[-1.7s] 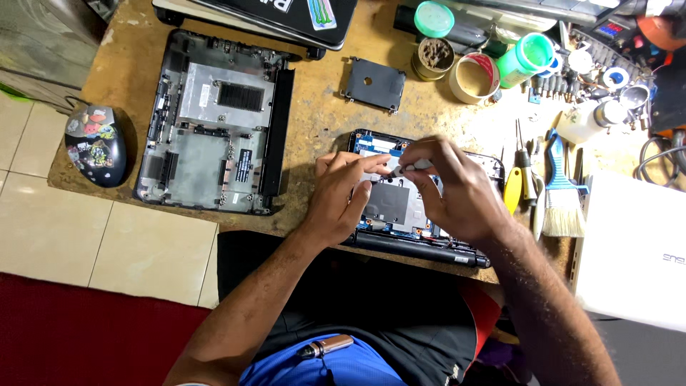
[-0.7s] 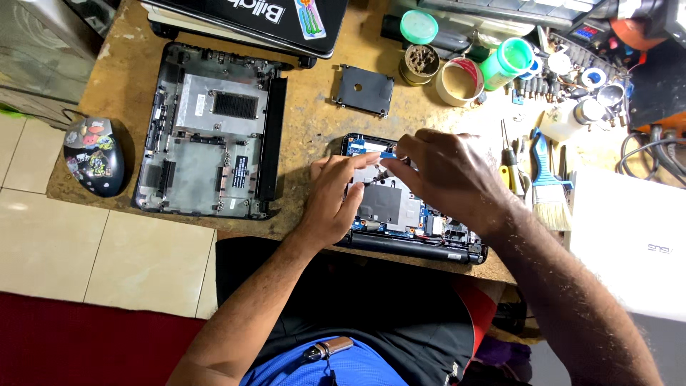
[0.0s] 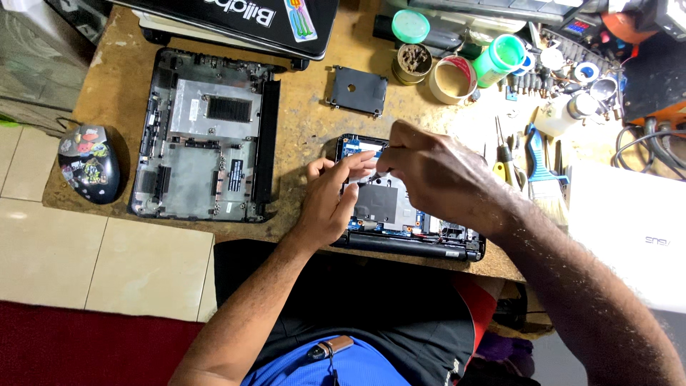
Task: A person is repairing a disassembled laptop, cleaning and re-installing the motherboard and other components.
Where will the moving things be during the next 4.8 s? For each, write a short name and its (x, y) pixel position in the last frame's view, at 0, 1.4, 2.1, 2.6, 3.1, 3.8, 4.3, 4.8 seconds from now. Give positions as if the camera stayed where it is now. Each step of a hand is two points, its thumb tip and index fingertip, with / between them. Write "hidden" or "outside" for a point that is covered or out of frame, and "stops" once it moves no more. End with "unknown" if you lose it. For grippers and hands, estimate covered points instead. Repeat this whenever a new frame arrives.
black and silver precision screwdriver: (379, 172) (382, 170) (379, 173) (381, 174) (382, 171) (379, 173) (378, 170) (393, 167)
left hand: (355, 185)/(375, 153) (353, 183)/(370, 152) (332, 164)/(344, 141) (300, 139)/(308, 135) (303, 140)/(299, 147) (367, 218)/(378, 195) (365, 213)/(366, 217) (364, 224)/(365, 225)
right hand: (389, 172)/(386, 169) (384, 166)/(385, 158) (378, 166)/(380, 159) (383, 162)/(394, 159) (387, 172)/(390, 172) (406, 159)/(381, 167) (397, 157)/(382, 163) (380, 177)/(406, 163)

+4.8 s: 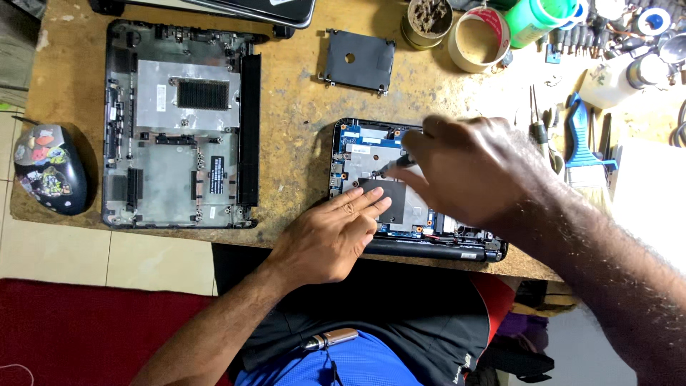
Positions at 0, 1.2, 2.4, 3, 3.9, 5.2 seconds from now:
black and silver precision screwdriver: (404, 162) (382, 170) (381, 181) (410, 171) (480, 214) (471, 217)
left hand: (371, 231)/(371, 232) (373, 227)/(383, 212) (343, 194)/(355, 206) (362, 186)/(360, 184) (383, 205)/(376, 199) (387, 214)/(398, 197)
right hand: (388, 175)/(420, 156) (378, 162)/(409, 160) (380, 178)/(390, 157) (396, 175)/(374, 131) (473, 208)/(491, 205) (464, 225)/(508, 201)

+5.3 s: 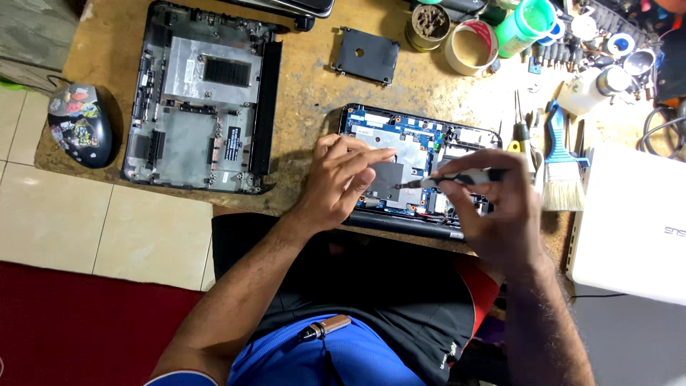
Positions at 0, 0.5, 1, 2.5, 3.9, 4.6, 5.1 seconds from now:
black and silver precision screwdriver: (450, 179) (431, 185) (412, 188) (414, 188) (461, 149) (441, 141) (425, 144)
left hand: (370, 173)/(392, 153) (380, 184)/(402, 166) (378, 179)/(401, 163) (383, 130)/(373, 140) (392, 156)/(387, 151) (376, 165)/(407, 134) (368, 162)/(401, 136)
right hand: (440, 184)/(466, 162) (421, 191)/(423, 177) (400, 196)/(414, 181) (408, 188)/(411, 167) (451, 152)/(474, 138) (438, 148)/(437, 127) (429, 147)/(424, 132)

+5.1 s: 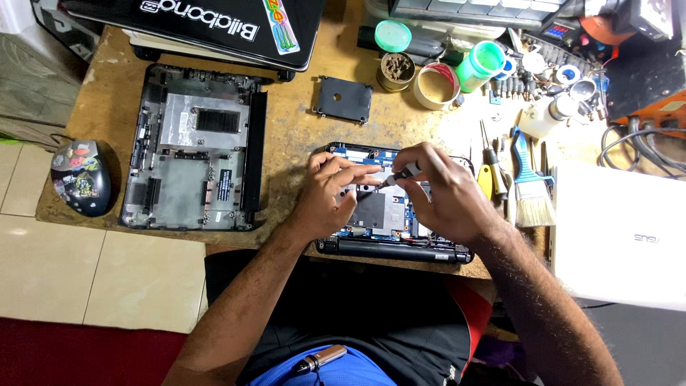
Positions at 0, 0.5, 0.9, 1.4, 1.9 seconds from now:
black and silver precision screwdriver: (400, 176) (386, 185) (386, 180) (391, 174) (389, 183)
left hand: (351, 194)/(379, 169) (351, 189)/(372, 161) (350, 188)/(369, 159) (350, 178)/(367, 159) (347, 179)/(362, 163)
right hand: (403, 179)/(397, 166) (387, 174)/(382, 158) (389, 167)/(384, 160) (391, 170)/(370, 149) (394, 177)/(374, 155)

